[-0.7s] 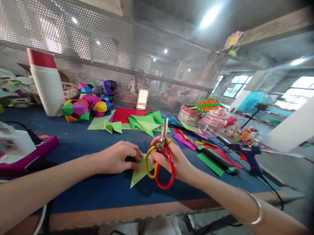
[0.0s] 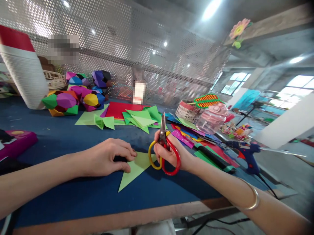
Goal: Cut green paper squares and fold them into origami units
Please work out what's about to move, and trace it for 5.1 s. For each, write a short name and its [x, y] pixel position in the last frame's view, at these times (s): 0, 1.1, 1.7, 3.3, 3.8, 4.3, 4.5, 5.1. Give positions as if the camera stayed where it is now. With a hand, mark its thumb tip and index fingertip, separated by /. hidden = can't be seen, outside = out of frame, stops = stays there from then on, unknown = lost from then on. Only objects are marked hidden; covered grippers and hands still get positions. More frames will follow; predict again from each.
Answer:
light green paper square: [136, 166] [135, 167] [136, 166] [153, 158] [154, 158] [155, 158] [156, 158] [136, 166]
red and yellow handled scissors: [164, 148] [157, 147] [164, 141] [125, 164] [117, 170] [124, 160] [131, 164] [170, 141]
left hand: [132, 167]/[135, 165] [132, 167]/[133, 166] [131, 169]/[134, 165] [126, 157]/[119, 162] unknown
right hand: [154, 147]/[157, 142] [148, 145]/[150, 141] [158, 142]/[159, 137] [123, 148]/[118, 161] [108, 153]/[107, 165] [111, 157]/[116, 156] [117, 162]/[123, 159] [160, 140]/[161, 138]

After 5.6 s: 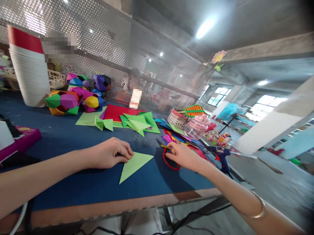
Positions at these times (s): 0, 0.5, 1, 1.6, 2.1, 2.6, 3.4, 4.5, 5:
light green paper square: [134, 163] [132, 163] [127, 135] [126, 139] [123, 138] [124, 137] [126, 151] [134, 164] [134, 161]
left hand: [129, 159]/[132, 162] [127, 148]/[134, 147] [128, 127]/[130, 136] [131, 132]/[134, 141] [125, 128]/[133, 135] [119, 125]/[128, 128] [124, 150]/[134, 134] [125, 161]/[127, 156] [126, 157]/[126, 162]
right hand: [168, 153]/[168, 150] [137, 171]/[135, 151] [132, 138]/[131, 136] [134, 140]/[130, 125] [136, 139]/[131, 134] [136, 143]/[132, 143] [137, 154]/[136, 159] [141, 164]/[143, 157] [140, 160]/[143, 160]

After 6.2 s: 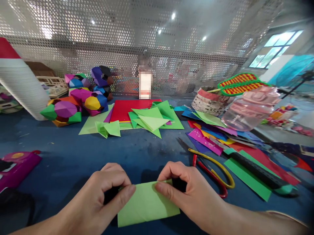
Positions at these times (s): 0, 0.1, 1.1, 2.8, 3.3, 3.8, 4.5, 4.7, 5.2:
light green paper square: [147, 203] [147, 207] [152, 205] [149, 204] [149, 209] [143, 212] [126, 214] [137, 213] [142, 215]
red and yellow handled scissors: [205, 164] [205, 164] [205, 164] [205, 164] [205, 164] [200, 163] [155, 213] [168, 201] [192, 194]
left hand: [132, 182]/[124, 202] [132, 185]/[124, 205] [135, 197]/[142, 203] unknown
right hand: [155, 182]/[160, 189] [156, 184]/[161, 194] [161, 186]/[164, 195] [170, 206]/[152, 178] [176, 195]/[162, 181] [208, 172]/[198, 150] [135, 207]/[137, 199] [149, 195]/[149, 190] [175, 199]/[175, 183]

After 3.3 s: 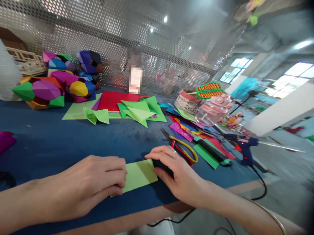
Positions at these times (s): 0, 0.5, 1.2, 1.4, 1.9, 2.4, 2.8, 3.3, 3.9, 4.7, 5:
light green paper square: [138, 175] [133, 177] [118, 180] [128, 179] [132, 178] [130, 178] [122, 180] [124, 180] [126, 178] [133, 167] [133, 162]
red and yellow handled scissors: [180, 145] [177, 146] [142, 173] [152, 167] [169, 162] [158, 170] [124, 184] [82, 202] [133, 187] [174, 153] [190, 159]
left hand: [121, 182]/[123, 193] [120, 182]/[144, 157] [112, 180]/[142, 158] [114, 181]/[141, 158] [117, 181]/[142, 151] [120, 171]/[143, 153] [117, 166]/[143, 153] [109, 173]/[138, 165] [115, 166]/[141, 161] [128, 187]/[141, 153] [126, 178]/[140, 143]
right hand: [159, 165]/[149, 156] [182, 152]/[177, 137] [128, 171]/[129, 165] [138, 165]/[138, 161] [158, 167]/[159, 156] [144, 164]/[150, 159] [121, 174]/[127, 168] [101, 181]/[104, 176] [133, 172]/[137, 165] [173, 150]/[172, 143] [154, 149]/[150, 140]

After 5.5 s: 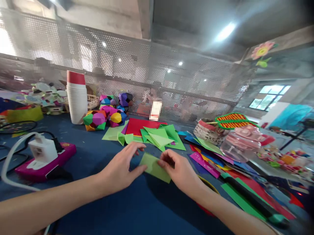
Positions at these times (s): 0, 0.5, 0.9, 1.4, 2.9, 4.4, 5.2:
light green paper square: [156, 167] [149, 171] [148, 166] [149, 168] [147, 160] [150, 170] [149, 172]
left hand: [145, 166]/[146, 150] [154, 166]/[148, 150] [157, 170]/[158, 165] [155, 168]/[162, 162] [142, 163]/[147, 153] [153, 171]/[153, 173] [153, 171]/[153, 175]
right hand: [158, 159]/[162, 164] [149, 171]/[153, 174] [149, 175]/[154, 176] [140, 189]/[148, 166] [164, 158]/[162, 146] [153, 164]/[158, 166] [157, 160]/[160, 170]

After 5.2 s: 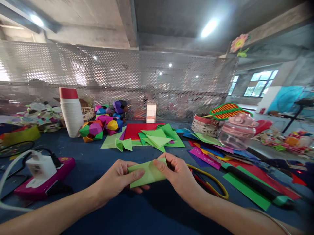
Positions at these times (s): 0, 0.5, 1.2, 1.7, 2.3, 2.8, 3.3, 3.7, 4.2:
light green paper square: [148, 173] [146, 192] [151, 198] [151, 191] [150, 195] [150, 196] [147, 197] [144, 197] [139, 199]
red and yellow handled scissors: [206, 178] [206, 178] [206, 178] [206, 178] [206, 178] [206, 178] [195, 176] [173, 173] [139, 178]
left hand: [150, 171]/[152, 175] [142, 184]/[131, 192] [135, 200]/[154, 208] [129, 204]/[152, 207] [118, 205]/[140, 214] [129, 194]/[141, 206] [134, 196]/[150, 192] [134, 197]/[146, 159] [130, 195]/[147, 160]
right hand: [153, 160]/[159, 170] [152, 174]/[157, 182] [153, 182]/[157, 186] [152, 192]/[151, 179] [166, 192]/[155, 174] [172, 184]/[162, 174] [202, 187]/[195, 169] [173, 163]/[177, 172] [146, 165]/[154, 179]

